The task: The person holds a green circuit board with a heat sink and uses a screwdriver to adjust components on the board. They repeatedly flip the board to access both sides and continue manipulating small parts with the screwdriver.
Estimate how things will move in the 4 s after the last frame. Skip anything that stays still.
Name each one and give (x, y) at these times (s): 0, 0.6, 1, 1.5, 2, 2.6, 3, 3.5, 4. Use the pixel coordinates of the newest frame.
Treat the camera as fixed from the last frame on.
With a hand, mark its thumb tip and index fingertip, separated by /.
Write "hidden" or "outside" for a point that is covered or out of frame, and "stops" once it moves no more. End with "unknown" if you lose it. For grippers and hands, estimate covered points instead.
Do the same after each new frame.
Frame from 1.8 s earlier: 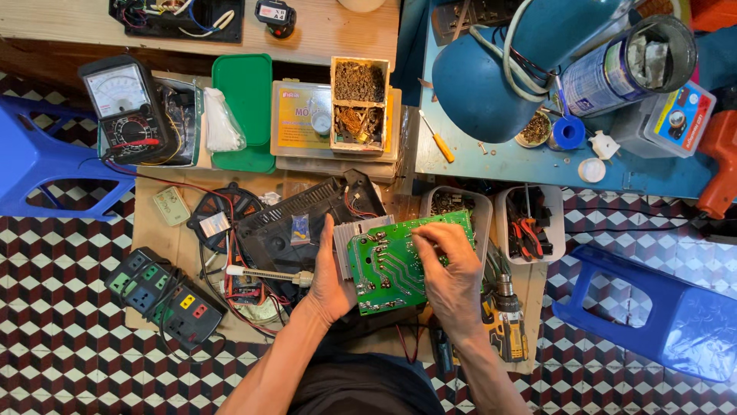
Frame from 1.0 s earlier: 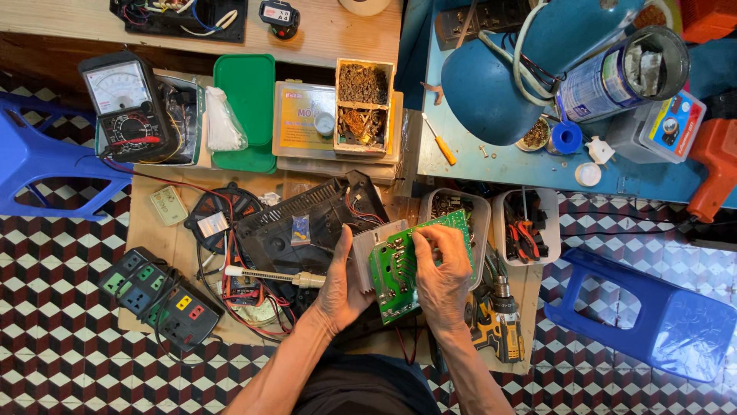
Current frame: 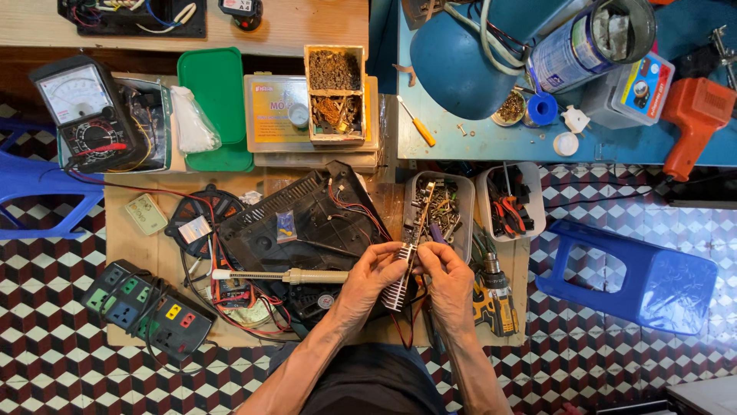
green circuit board with heat sink: (411, 248) (424, 260) (434, 260) (437, 265) (424, 274) (427, 266) (420, 262) (412, 266) (412, 265)
left hand: (401, 264)/(400, 244) (418, 306)/(401, 250) (425, 317)/(410, 256) (421, 324)/(410, 260) (405, 303)/(409, 268) (382, 276)/(404, 268) (383, 285)/(401, 265) (390, 298)/(399, 265) (393, 302)/(403, 266)
right hand: (423, 249)/(416, 247) (436, 280)/(429, 277) (445, 290)/(435, 285) (443, 299)/(434, 291) (433, 283)/(427, 280) (420, 274)/(414, 266) (413, 278)/(413, 272) (421, 273)/(413, 274) (420, 274)/(413, 275)

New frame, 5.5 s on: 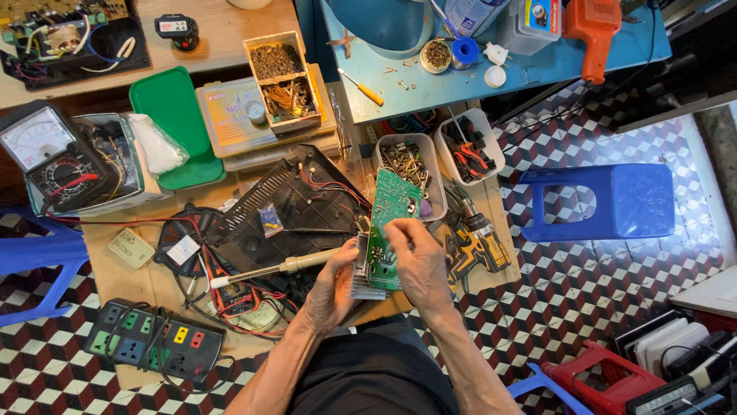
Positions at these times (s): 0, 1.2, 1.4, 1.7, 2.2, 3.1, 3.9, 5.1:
green circuit board with heat sink: (387, 233) (328, 264) (354, 261) (369, 257) (379, 231) (362, 234) (378, 229) (378, 235)
purple-handled screwdriver: (425, 207) (425, 207) (420, 202) (415, 196) (487, 211) (476, 222) (467, 235) (459, 263)
left hand: (352, 250)/(373, 238) (282, 302)/(304, 284) (308, 302)/(329, 281) (324, 296)/(344, 278) (326, 252)/(348, 245) (320, 254)/(339, 247) (370, 259)/(366, 231) (371, 271)/(365, 239)
right hand: (391, 230)/(391, 229) (456, 221)/(453, 216) (420, 214)/(419, 208) (412, 206)/(418, 196) (496, 217)/(485, 202) (490, 230)/(482, 215) (477, 246)/(470, 234) (481, 266)/(467, 248)

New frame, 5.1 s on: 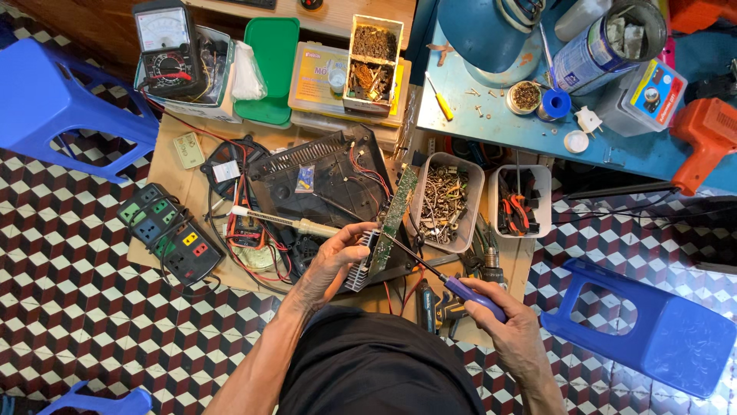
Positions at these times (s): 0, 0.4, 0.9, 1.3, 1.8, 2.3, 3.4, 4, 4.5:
green circuit board with heat sink: (388, 227) (385, 227) (386, 228) (386, 226) (386, 226) (386, 226) (391, 208) (408, 190) (404, 194)
purple-handled screwdriver: (447, 281) (446, 277) (443, 278) (443, 278) (445, 278) (444, 278) (453, 252) (469, 230) (469, 217)
left hand: (366, 251)/(376, 228) (361, 249)/(373, 227) (358, 248)/(371, 227) (356, 246)/(370, 227) (356, 246)/(370, 227) (356, 246)/(370, 228) (356, 210)/(380, 202) (380, 174)/(399, 178) (381, 187)/(394, 190)
right hand: (470, 306)/(466, 285) (470, 305)/(463, 283) (467, 303)/(462, 282) (466, 304)/(461, 283) (469, 304)/(464, 283) (469, 303)/(463, 284) (475, 270)/(472, 257) (488, 247)/(483, 237) (478, 237)/(477, 216)

